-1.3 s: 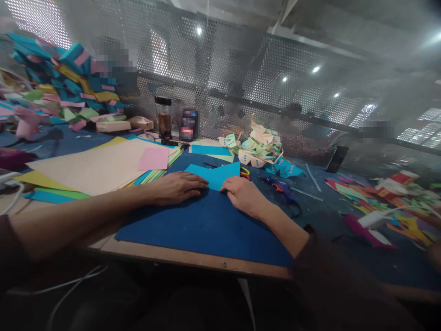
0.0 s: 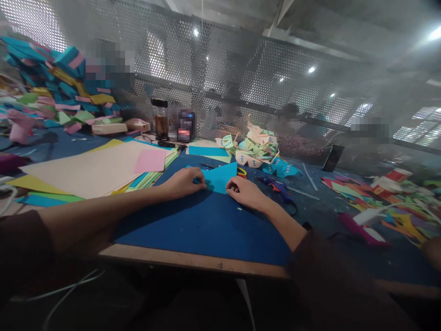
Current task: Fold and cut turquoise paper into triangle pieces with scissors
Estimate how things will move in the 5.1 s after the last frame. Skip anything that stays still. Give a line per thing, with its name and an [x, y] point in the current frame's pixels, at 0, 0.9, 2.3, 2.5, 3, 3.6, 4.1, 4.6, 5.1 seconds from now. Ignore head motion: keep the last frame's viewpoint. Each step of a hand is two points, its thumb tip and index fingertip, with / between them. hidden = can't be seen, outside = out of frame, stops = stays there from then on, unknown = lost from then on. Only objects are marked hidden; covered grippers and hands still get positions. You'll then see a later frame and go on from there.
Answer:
left hand: [206, 186]/[203, 187] [204, 186]/[204, 185] [185, 182]/[194, 180] [183, 182]/[191, 180] [178, 180]/[187, 179] [178, 177]/[186, 177] [178, 179]/[185, 177] [178, 179]/[183, 176] [178, 178]/[181, 175]

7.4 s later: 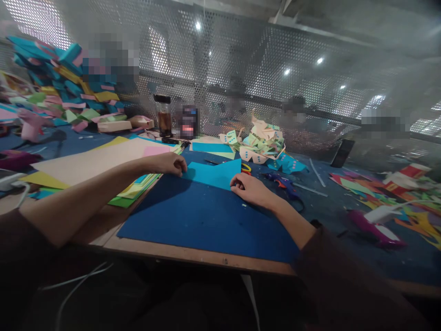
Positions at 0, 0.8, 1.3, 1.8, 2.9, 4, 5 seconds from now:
left hand: [180, 175]/[184, 173] [180, 175]/[184, 173] [197, 178]/[195, 178] [212, 183]/[210, 184] [219, 185]/[216, 184] [217, 184]/[216, 184] [220, 186]/[216, 180]
right hand: [234, 189]/[232, 188] [233, 189]/[232, 188] [232, 188]/[232, 188] [222, 185]/[226, 187] [226, 188]/[224, 186] [226, 187]/[224, 185] [234, 189]/[228, 186]

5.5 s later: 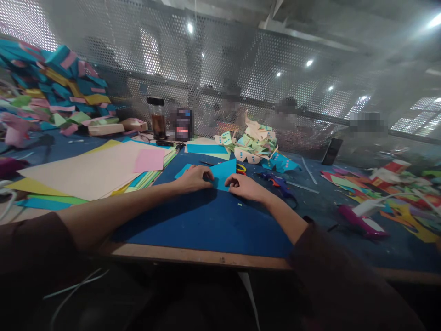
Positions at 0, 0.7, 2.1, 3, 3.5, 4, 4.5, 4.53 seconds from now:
left hand: [211, 185]/[211, 181] [202, 184]/[206, 180] [194, 183]/[199, 180] [187, 181]/[192, 178] [187, 181]/[190, 178] [182, 181]/[187, 178] [178, 180]/[184, 178] [178, 179]/[184, 178]

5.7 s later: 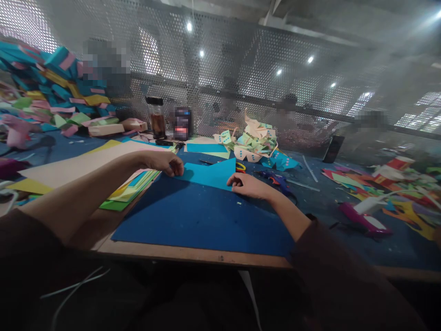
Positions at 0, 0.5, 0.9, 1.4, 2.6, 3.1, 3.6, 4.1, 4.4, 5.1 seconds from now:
turquoise paper sheet: [212, 175] [212, 175] [212, 174] [211, 174] [214, 176] [215, 177] [213, 175] [217, 180] [218, 180] [230, 179]
left hand: [172, 177]/[179, 177] [171, 176]/[178, 177] [171, 176]/[178, 177] [171, 176]/[179, 177] [200, 175]/[202, 161] [206, 166]/[207, 160] [206, 163]/[206, 159] [207, 167]/[206, 158] [207, 168]/[208, 159] [203, 158]/[206, 156]
right hand: [234, 191]/[228, 187] [237, 191]/[228, 187] [237, 191]/[228, 188] [240, 191]/[228, 188] [234, 179]/[233, 173] [234, 175]/[230, 170] [242, 164]/[235, 161] [241, 156]/[237, 159] [240, 157]/[237, 158] [244, 154]/[240, 154]

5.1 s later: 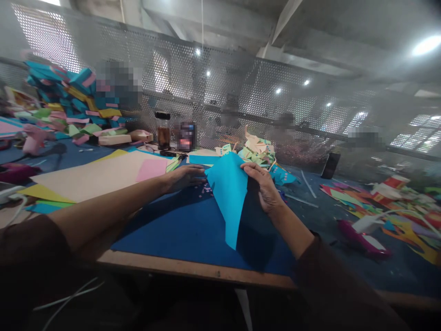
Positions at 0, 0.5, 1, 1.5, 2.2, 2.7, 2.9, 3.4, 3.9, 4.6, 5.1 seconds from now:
turquoise paper sheet: [230, 192] [236, 204] [237, 213] [237, 203] [217, 218] [215, 220] [215, 220] [215, 220] [217, 220] stops
left hand: [205, 171]/[208, 168] [207, 176]/[211, 167] [207, 182]/[210, 176] [205, 171]/[202, 171] [204, 186]/[209, 185] [213, 202]/[218, 198] [213, 202]/[218, 198] [213, 202]/[218, 198] [212, 206]/[218, 202] stops
right hand: [244, 169]/[240, 169] [247, 167]/[242, 169] [248, 166]/[243, 170] [250, 164]/[244, 170] [230, 192]/[232, 187] [234, 192]/[233, 193] [236, 195]/[232, 194] [234, 192]/[233, 191] [233, 195]/[231, 192] [234, 191]/[233, 189] [234, 198]/[228, 196]

